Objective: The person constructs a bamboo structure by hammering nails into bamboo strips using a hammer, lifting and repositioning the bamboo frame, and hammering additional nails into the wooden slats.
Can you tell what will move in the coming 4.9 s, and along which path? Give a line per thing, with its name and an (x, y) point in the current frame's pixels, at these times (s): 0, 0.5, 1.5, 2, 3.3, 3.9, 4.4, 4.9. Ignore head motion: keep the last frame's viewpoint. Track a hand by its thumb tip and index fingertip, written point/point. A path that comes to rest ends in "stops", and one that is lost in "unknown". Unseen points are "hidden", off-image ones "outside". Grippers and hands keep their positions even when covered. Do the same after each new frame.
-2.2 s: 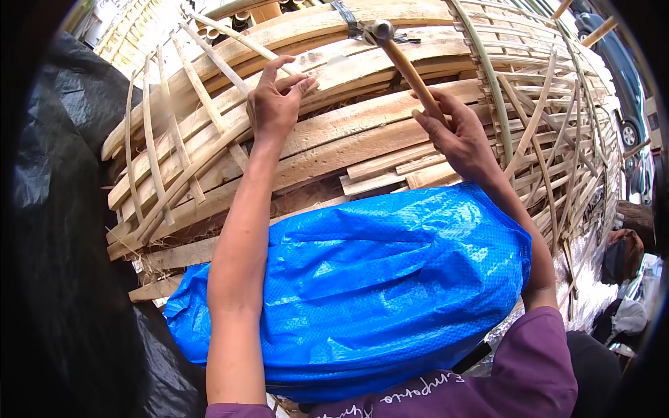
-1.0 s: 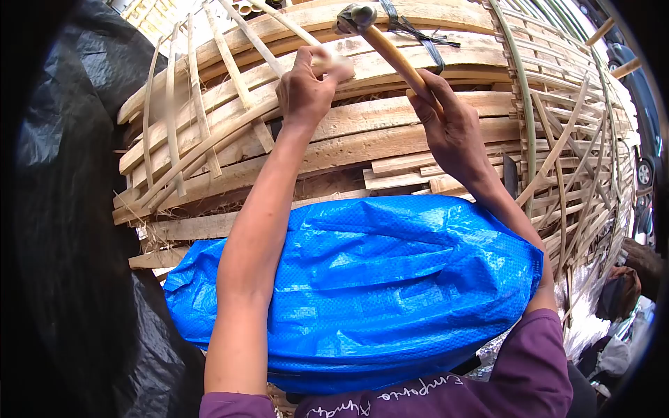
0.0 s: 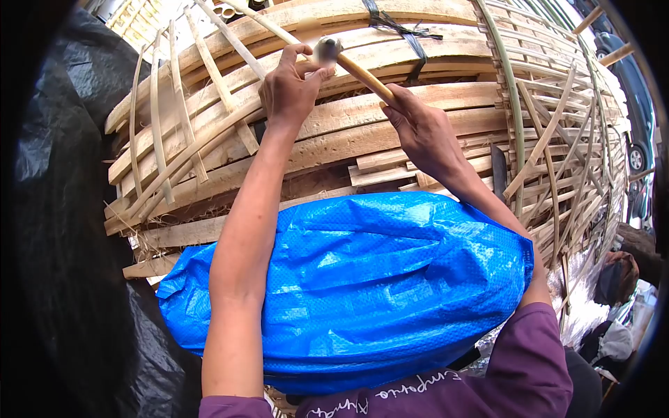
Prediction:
wooden-handled hammer: (365, 77) (370, 73) (374, 64) (397, 56) (366, 75) (399, 58) (370, 71) (394, 58)
left hand: (332, 68)/(309, 55) (330, 65)/(307, 38) (327, 66)/(306, 48) (328, 65)/(307, 47) (329, 66)/(306, 49) (328, 66)/(305, 49) (328, 66)/(305, 52) (333, 70)/(309, 44)
right hand: (388, 111)/(388, 97) (390, 104)/(391, 95) (393, 97)/(392, 83) (399, 91)/(399, 73) (384, 106)/(383, 92) (398, 82)/(399, 75) (389, 100)/(391, 93) (399, 86)/(402, 73)

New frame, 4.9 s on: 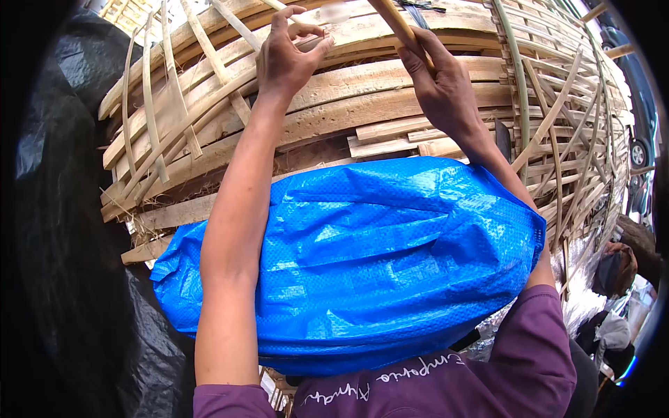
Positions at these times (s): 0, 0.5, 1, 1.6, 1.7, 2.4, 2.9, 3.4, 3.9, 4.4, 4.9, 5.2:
wooden-handled hammer: (395, 23) (372, 26) (369, 41) (421, 19) (432, 24) (405, 27) (445, 35) (434, 43) (353, 53) (469, 72) (458, 75) (458, 77)
bamboo strip frame: (206, 63) (205, 64) (207, 67) (207, 70) (207, 69) (207, 75) stops
left hand: (330, 37)/(306, 11) (274, 28)/(285, 14) (271, 28)/(282, 12) (272, 29)/(282, 14) (270, 29)/(280, 14) (270, 27)/(282, 14) (267, 29)/(278, 13) (269, 27)/(279, 14) (267, 31)/(277, 14) (264, 30)/(274, 13) (263, 28)/(270, 12) (262, 28)/(268, 11)
right hand: (401, 51)/(404, 38) (389, 62)/(390, 50) (386, 68)/(388, 63) (411, 25)/(406, 20) (414, 7)/(404, 4) (399, 37)/(399, 37) outside outside/(399, 5) (379, 66)/(394, 76) (416, 18)/(425, 42) outside/(406, 6) outside/(396, 14)

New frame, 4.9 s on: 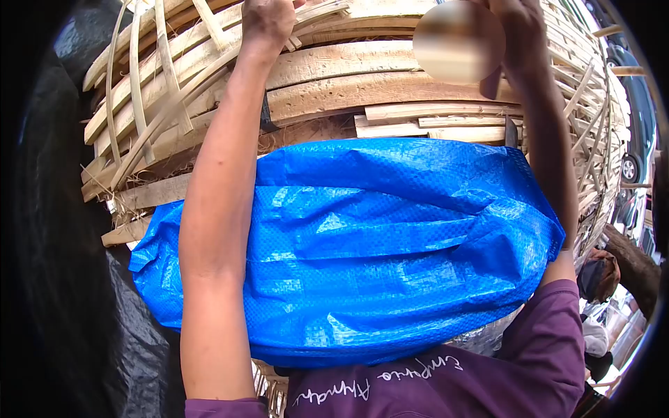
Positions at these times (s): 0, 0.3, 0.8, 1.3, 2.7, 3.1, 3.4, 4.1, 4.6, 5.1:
wooden-handled hammer: (492, 68) (497, 71) (456, 51) (423, 5) (383, 12) (458, 45) (460, 52) stops
bamboo strip frame: (204, 40) (204, 41) (203, 37) (205, 36) (204, 31) (191, 16) (189, 16) (193, 7) outside outside
left hand: outside outside outside outside outside (328, 21)/outside (305, 44)/outside (305, 31)/outside (306, 22)/outside (306, 19)/outside
right hand: outside outside (410, 28)/(423, 51) (417, 6)/(433, 30) (401, 30)/(425, 59) (463, 63)/(453, 88) (466, 65)/(452, 86) stops

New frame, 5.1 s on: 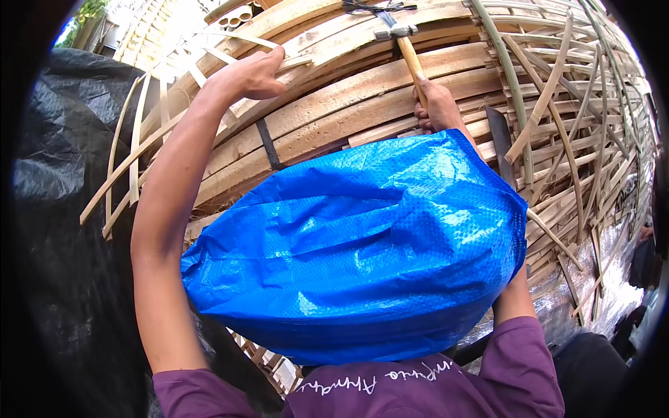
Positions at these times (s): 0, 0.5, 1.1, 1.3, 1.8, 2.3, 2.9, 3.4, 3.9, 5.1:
wooden-handled hammer: (412, 63) (413, 63) (413, 62) (413, 62) (413, 62) (414, 62) outside (366, 50) (375, 53) hidden
bamboo strip frame: (186, 92) (182, 86) (180, 84) (181, 83) (191, 91) (205, 104) (201, 110) (197, 140) (194, 155) (184, 143)
left hand: (275, 84)/(272, 62) (274, 84)/(268, 67) (269, 83)/(268, 66) (271, 80)/(269, 64) (277, 86)/(275, 64) (281, 92)/(275, 67) (284, 93)/(278, 77) (294, 91)/(286, 81) (295, 91)/(288, 83) (293, 93)/(276, 76)

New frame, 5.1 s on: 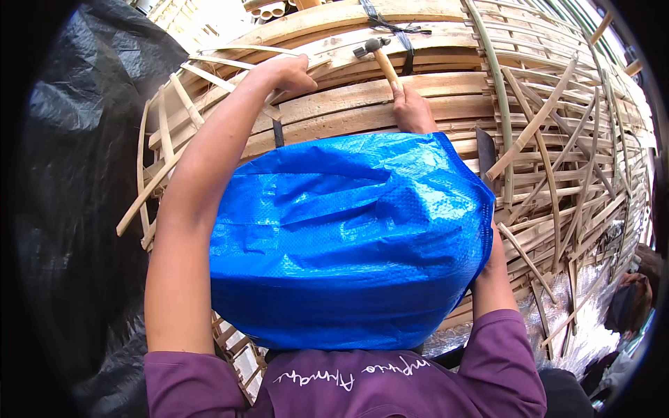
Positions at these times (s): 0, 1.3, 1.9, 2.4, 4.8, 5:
bamboo strip frame: (205, 107) (179, 107) (175, 106) (182, 82) (218, 78) (233, 54)
left hand: (310, 86)/(298, 68) (136, 182)/(160, 144) (144, 144)/(168, 117) (157, 83)/(170, 81) outside outside

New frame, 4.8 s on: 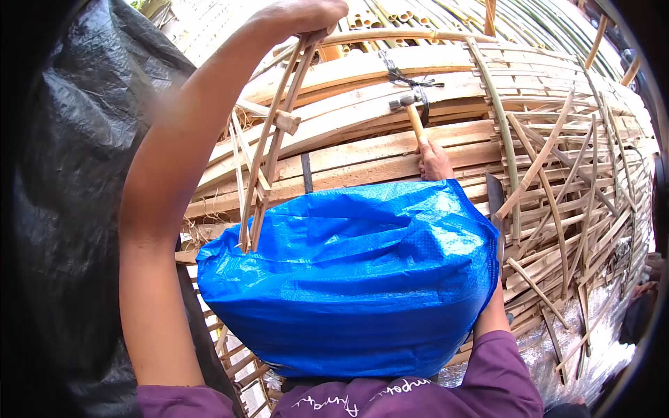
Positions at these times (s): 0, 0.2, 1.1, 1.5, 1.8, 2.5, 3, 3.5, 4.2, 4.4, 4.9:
bamboo strip frame: (263, 125) (276, 104) (259, 112) (265, 122) (260, 121) (276, 124) (267, 112) (274, 111) (227, 78) (224, 84) (246, 110)
left hand: (335, 32)/(319, 34) (349, 48)/(333, 53) (321, 55)/(318, 56) (312, 80)/(312, 69) (267, 185)/(265, 160) (313, 184)/(299, 178) (292, 161)/(280, 147) (284, 143)/(284, 131) (238, 89)/(229, 84) (253, 96)/(244, 91) (276, 114)/(266, 115)

